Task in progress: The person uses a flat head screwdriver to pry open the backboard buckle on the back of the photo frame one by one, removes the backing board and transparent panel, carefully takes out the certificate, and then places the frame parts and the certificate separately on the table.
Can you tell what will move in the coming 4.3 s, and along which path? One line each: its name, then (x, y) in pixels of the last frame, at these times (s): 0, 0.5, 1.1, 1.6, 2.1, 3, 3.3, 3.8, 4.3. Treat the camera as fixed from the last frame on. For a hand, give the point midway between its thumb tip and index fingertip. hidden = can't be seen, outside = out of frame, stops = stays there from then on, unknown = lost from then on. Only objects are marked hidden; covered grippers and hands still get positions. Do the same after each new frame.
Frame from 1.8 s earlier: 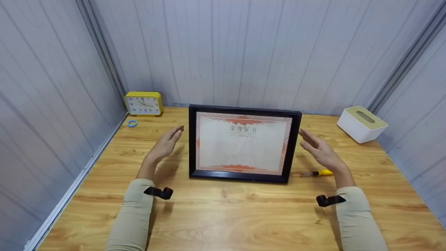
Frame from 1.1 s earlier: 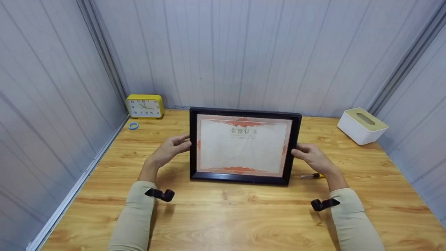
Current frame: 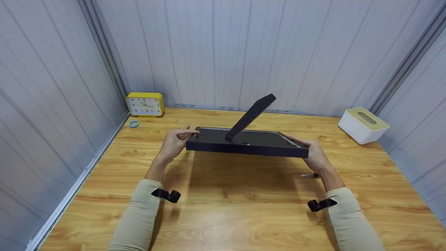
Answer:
black photo frame: (245, 142) (238, 148) (239, 157) (240, 158) stops
yellow-handled screwdriver: (316, 175) (316, 175) (316, 175) (316, 175) (316, 175) (317, 168) (313, 158) (278, 150) (240, 139)
left hand: (194, 136) (194, 140) (198, 149) (202, 154) (202, 153) (202, 153) (202, 153) (204, 154) (205, 158)
right hand: (286, 140) (282, 144) (276, 154) (273, 159) (300, 164) (317, 169) (313, 159) (282, 150) (243, 139)

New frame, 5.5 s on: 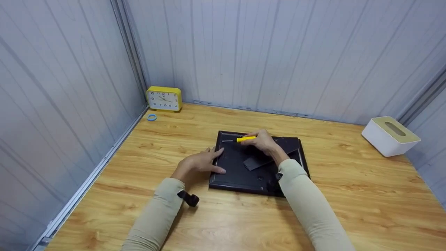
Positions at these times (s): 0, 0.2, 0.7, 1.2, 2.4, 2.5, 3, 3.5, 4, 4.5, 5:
black photo frame: (259, 163) (259, 163) (259, 163) (259, 163) (259, 163) (259, 163) (259, 163) (259, 163) (259, 165) (255, 165) (260, 175)
yellow-handled screwdriver: (239, 140) (239, 139) (228, 127) (234, 131) (218, 124) (218, 125) (236, 141) (270, 141) (304, 166) (298, 160) (303, 165)
right hand: (239, 140) (238, 139) (226, 129) (232, 131) (215, 126) (217, 127) (240, 142) (267, 143) (296, 167) (291, 159) (295, 168)

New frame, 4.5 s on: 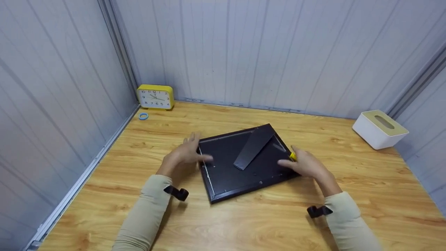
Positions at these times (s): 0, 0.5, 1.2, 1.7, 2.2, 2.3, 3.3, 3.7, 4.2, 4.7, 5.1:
black photo frame: (247, 161) (253, 170) (261, 172) stops
yellow-handled screwdriver: (290, 155) (295, 160) (295, 154) (297, 151) (280, 154) (279, 155) (252, 173) (251, 173) (251, 173) (250, 171) (239, 161)
left hand: (204, 144) (203, 154) (227, 174) (228, 175) unknown
right hand: (283, 154) (288, 163) (289, 155) (292, 149) (279, 154) (278, 155) (254, 174) (254, 174) (254, 174) (251, 171) (236, 163)

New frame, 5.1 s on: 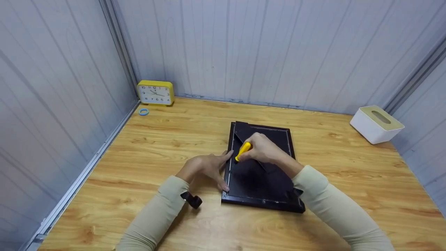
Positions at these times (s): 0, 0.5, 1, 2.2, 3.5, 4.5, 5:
black photo frame: (262, 165) (262, 165) (262, 165) (261, 171) (271, 173) (285, 176) (283, 174)
yellow-handled screwdriver: (240, 155) (229, 152) (250, 164) (294, 170) (314, 163) (299, 149) (266, 147)
left hand: (229, 168) (230, 168) (230, 167) (228, 172) (225, 151) (240, 172) (241, 172)
right hand: (237, 158) (227, 154) (252, 163) (291, 173) (310, 171) (299, 152) (266, 148)

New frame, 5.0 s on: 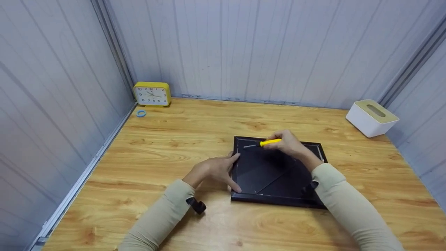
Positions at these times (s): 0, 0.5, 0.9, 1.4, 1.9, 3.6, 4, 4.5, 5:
yellow-handled screwdriver: (263, 144) (259, 146) (256, 145) (244, 133) (242, 131) (317, 177) (301, 200) (312, 184) (316, 166)
left hand: (239, 169) (239, 169) (241, 170) (240, 170) (240, 169) (237, 164) (230, 146) (228, 156) (243, 175)
right hand: (263, 145) (258, 147) (255, 146) (242, 134) (241, 134) (308, 178) (291, 193) (301, 182) (307, 171)

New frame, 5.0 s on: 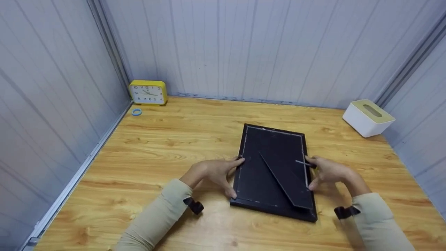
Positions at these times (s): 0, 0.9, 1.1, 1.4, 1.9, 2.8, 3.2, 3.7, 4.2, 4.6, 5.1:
yellow-handled screwdriver: (312, 166) (315, 157) (299, 165) (276, 183) (270, 190) (269, 191) (267, 192) (268, 190) (261, 184) (248, 182) (248, 183)
right hand: (303, 170) (309, 158) (295, 164) (275, 183) (271, 190) (269, 192) (267, 191) (267, 190) (262, 183) (250, 181) (250, 179)

